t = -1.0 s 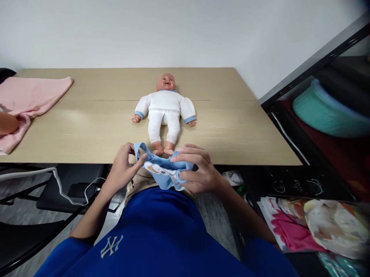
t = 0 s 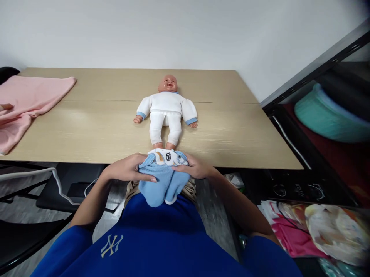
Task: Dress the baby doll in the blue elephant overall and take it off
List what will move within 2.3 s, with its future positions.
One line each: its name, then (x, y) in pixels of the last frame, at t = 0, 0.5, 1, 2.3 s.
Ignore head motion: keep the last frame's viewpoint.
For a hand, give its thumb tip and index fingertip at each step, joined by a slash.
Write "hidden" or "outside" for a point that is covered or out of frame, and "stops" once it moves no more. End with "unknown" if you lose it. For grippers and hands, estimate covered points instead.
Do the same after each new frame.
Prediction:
blue elephant overall: (164, 175) (164, 171) (166, 169) (163, 156)
left hand: (157, 182)/(154, 174) (156, 179)/(160, 170) (160, 159)/(164, 161) (155, 155)/(152, 151)
right hand: (168, 171)/(161, 164) (168, 167)/(159, 155) (176, 191)/(161, 173) (162, 155)/(163, 144)

